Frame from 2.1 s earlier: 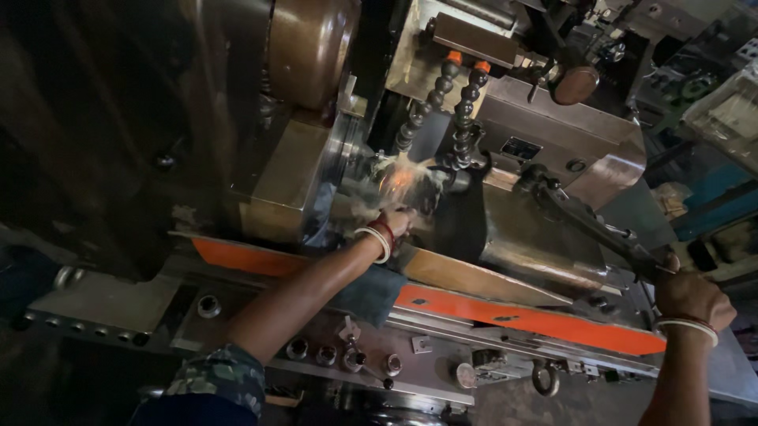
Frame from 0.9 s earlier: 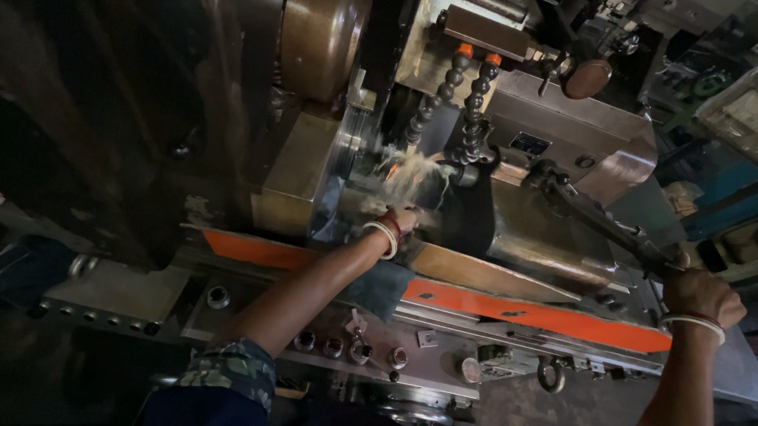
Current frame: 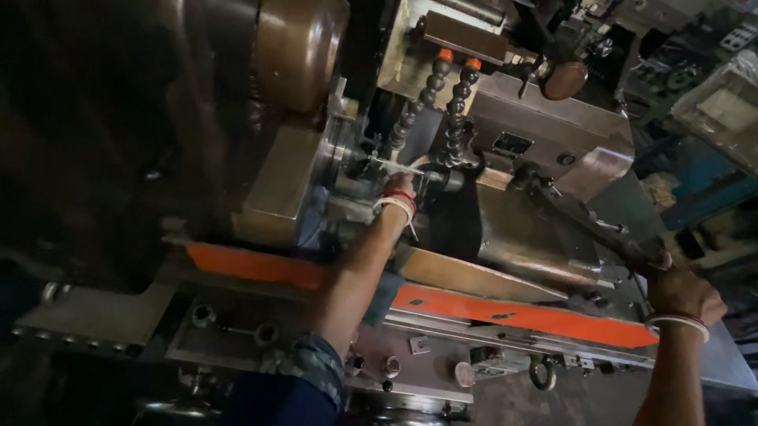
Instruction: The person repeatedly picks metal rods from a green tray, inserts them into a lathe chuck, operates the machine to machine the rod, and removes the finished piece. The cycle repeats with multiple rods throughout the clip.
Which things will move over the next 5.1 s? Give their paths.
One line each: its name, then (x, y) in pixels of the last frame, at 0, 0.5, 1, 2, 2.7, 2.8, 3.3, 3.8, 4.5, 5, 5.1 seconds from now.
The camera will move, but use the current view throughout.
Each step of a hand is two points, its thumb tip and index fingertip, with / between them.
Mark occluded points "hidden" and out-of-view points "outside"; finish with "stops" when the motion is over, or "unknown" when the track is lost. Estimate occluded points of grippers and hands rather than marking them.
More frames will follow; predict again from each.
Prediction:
long dark machine lever: (596, 230) (595, 239) (593, 242) (597, 248) (612, 238) (613, 239) (607, 240) (606, 240) (607, 235) hidden hidden
shiny steel rod: (400, 167) (400, 167) (400, 167) (403, 178) (387, 183) (389, 180) (392, 178) (395, 174) (395, 181) (330, 181) hidden
shiny steel rod: (411, 227) (407, 217) (402, 216) (415, 211) (400, 180) (404, 173) (408, 169) stops
small metal drive clamp: hidden (368, 166) (368, 166) (378, 171) (365, 181) (366, 185) (369, 185) (368, 189) (366, 185) (349, 156) (294, 190)
left hand: (405, 155)/(414, 164) (384, 142)/(391, 147) (388, 149)/(395, 163) (386, 151)/(397, 162) (380, 154)/(389, 159) (377, 154)/(383, 154) (378, 154)/(389, 152) (372, 149)/(389, 145) (381, 153)/(382, 149) (386, 167)/(378, 170) (322, 193)/(299, 182)
right hand: (665, 244)/(674, 276) (671, 260)/(681, 297) (669, 266)/(676, 302) (667, 280)/(672, 315) (683, 250)/(694, 289) (684, 245)/(698, 286) (677, 276)/(687, 292) (672, 272)/(677, 302) (669, 274)/(701, 273) (283, 355)/(278, 333) (253, 340)/(250, 322)

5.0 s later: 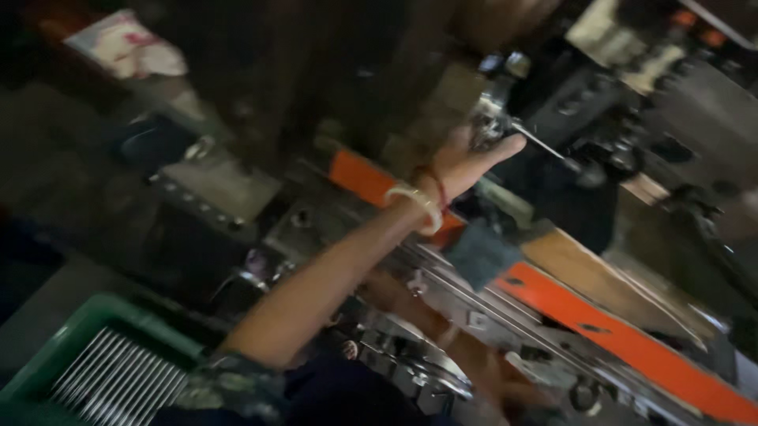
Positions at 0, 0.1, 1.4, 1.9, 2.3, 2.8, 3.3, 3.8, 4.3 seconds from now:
shiny steel rod: (483, 134) hidden hidden (86, 420) hidden hidden hidden hidden hidden
shiny steel rod: hidden hidden hidden hidden (141, 342) (137, 335) (108, 359) (184, 323) (195, 314)
small metal drive clamp: (488, 115) (421, 132) (211, 298) (103, 345) outside (28, 378) (61, 365) (162, 295) (190, 310)
left hand: (522, 139)/(507, 140) (448, 144)/(423, 126) (218, 280)/(236, 290) (148, 351)/(133, 366) outside/(24, 356) (93, 396)/(107, 392) (48, 361)/(84, 380) (138, 282)/(160, 287) (209, 291)/(208, 307)
right hand: (346, 280)/(347, 259) (323, 256)/(325, 240) (231, 323)/(223, 318) (181, 378)/(205, 363) (161, 339)/(158, 333) (148, 339)/(129, 339) (141, 362)/(154, 354) (208, 340)/(218, 333) (250, 321)/(253, 327)

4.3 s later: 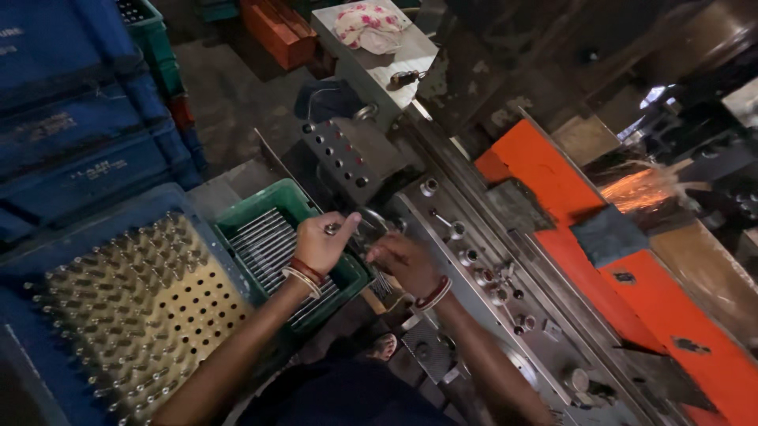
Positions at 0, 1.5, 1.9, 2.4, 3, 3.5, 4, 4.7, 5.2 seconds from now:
shiny steel rod: (338, 231) (287, 271) (326, 223) (584, 158) (596, 235) hidden hidden (602, 256) (609, 245)
left hand: (356, 216)/(346, 231) (288, 218)/(295, 225) (342, 179)/(346, 180) (646, 110)/(644, 119) (662, 202)/(655, 207) (666, 224)/(655, 232) (659, 230)/(635, 241) (662, 195)/(653, 208) (645, 178)/(646, 189)
right hand: (374, 252)/(371, 260) (442, 320)/(442, 320) (522, 421)/(525, 419) outside outside outside outside outside outside

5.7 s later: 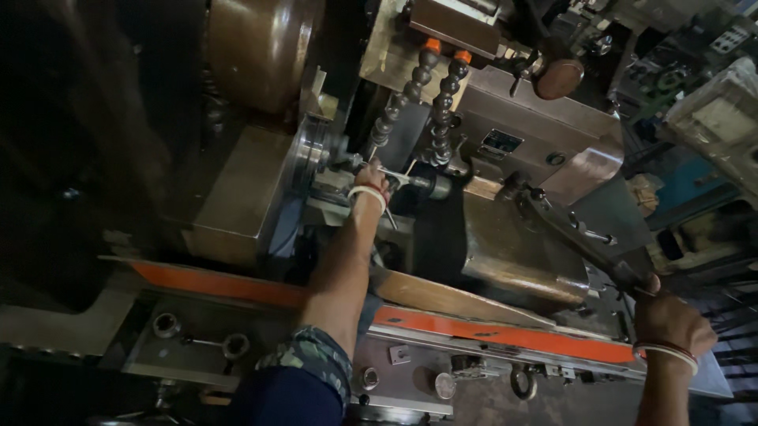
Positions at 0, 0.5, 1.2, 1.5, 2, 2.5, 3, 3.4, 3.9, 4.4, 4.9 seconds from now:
shiny steel rod: (393, 174) (393, 174) (388, 182) (380, 181) (367, 179) (371, 178) (366, 210) (34, 344) outside outside hidden
shiny steel rod: (390, 218) (390, 218) (399, 211) (395, 204) (389, 176) (391, 172) (382, 166) (382, 166) (382, 166) (382, 166) hidden
small metal drive clamp: hidden hidden hidden hidden (359, 164) (342, 151) (342, 151) (342, 151) (342, 151) hidden hidden
small metal drive clamp: (358, 161) (358, 161) (362, 166) (355, 171) (342, 180) (346, 180) (375, 174) (203, 291) outside outside outside
left hand: (377, 144)/(387, 157) (379, 139)/(388, 151) (389, 201)/(382, 183) (386, 210)/(381, 195) (356, 149)/(367, 150) (360, 152)/(369, 152) (398, 182)/(397, 184) (81, 301)/(69, 297) outside outside outside
right hand: (654, 274)/(662, 304) (657, 274)/(668, 307) (639, 291)/(650, 327) (662, 261)/(671, 293) (663, 260)/(673, 291) (647, 290)/(680, 288) (354, 354)/(346, 339) (190, 365)/(193, 330) (43, 412)/outside outside outside

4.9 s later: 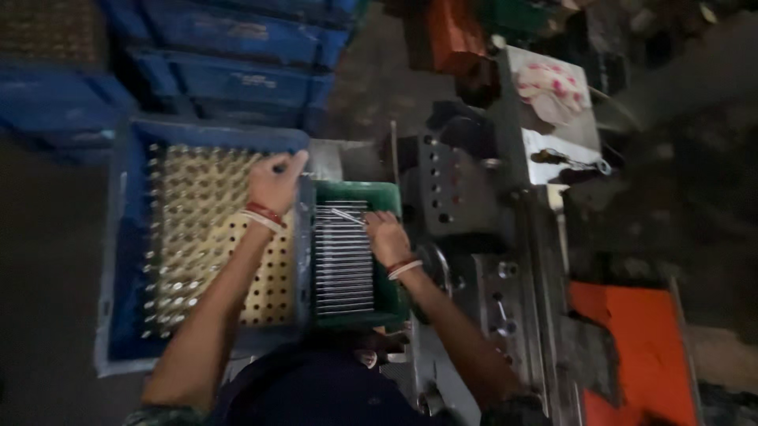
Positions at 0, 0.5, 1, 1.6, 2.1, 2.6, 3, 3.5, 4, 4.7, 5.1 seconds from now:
shiny steel rod: (347, 217) (340, 209) (309, 217) (401, 252) (413, 278) (408, 252) (354, 297) (359, 272) (363, 252) outside outside
small metal drive clamp: (281, 168) (272, 178) (263, 188) (390, 231) (432, 239) (403, 241) hidden hidden hidden hidden hidden
left hand: (307, 152)/(304, 167) (231, 207)/(228, 209) (293, 197)/(285, 201) (402, 210)/(404, 223) (434, 234)/(436, 240) (433, 245)/(412, 261) (438, 252)/(409, 271) (451, 225)/(438, 237) (392, 212)/(393, 218) outside outside
right hand: (363, 225)/(361, 215) (347, 217)/(341, 211) (331, 233)/(336, 218) (411, 274)/(417, 280) (408, 304)/(421, 302) (431, 304)/(434, 293) (427, 297)/(426, 311) (448, 299)/(441, 323) outside outside outside

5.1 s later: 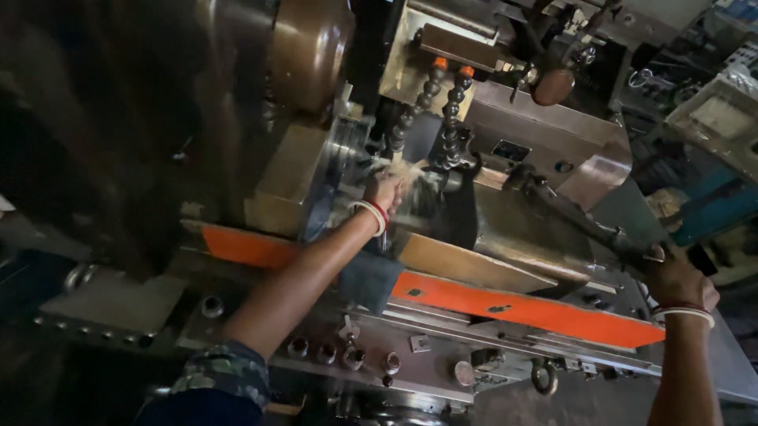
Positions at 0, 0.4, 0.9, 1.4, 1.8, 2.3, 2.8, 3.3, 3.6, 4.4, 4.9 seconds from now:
shiny steel rod: (384, 231) hidden hidden hidden hidden (412, 220) (413, 215) (411, 213) (410, 214) (412, 212) (416, 207)
left hand: (408, 160)/(406, 177) (419, 193)/(420, 199) (421, 203)/(422, 215) (420, 204)/(421, 215) (421, 184)/(425, 187) (407, 153)/(410, 163) (396, 145)/(401, 153) (397, 150)/(403, 162) (395, 150)/(405, 157) (386, 152)/(401, 164) (396, 161)/(407, 171)
right hand: (639, 246)/(660, 256) (650, 245)/(662, 263) (657, 244)/(671, 277) (659, 244)/(671, 280) (658, 245)/(668, 276) (663, 254)/(673, 286) (668, 260)/(678, 294) (668, 261)/(681, 299) (669, 263)/(683, 299) (659, 268)/(678, 295) (670, 248)/(685, 289)

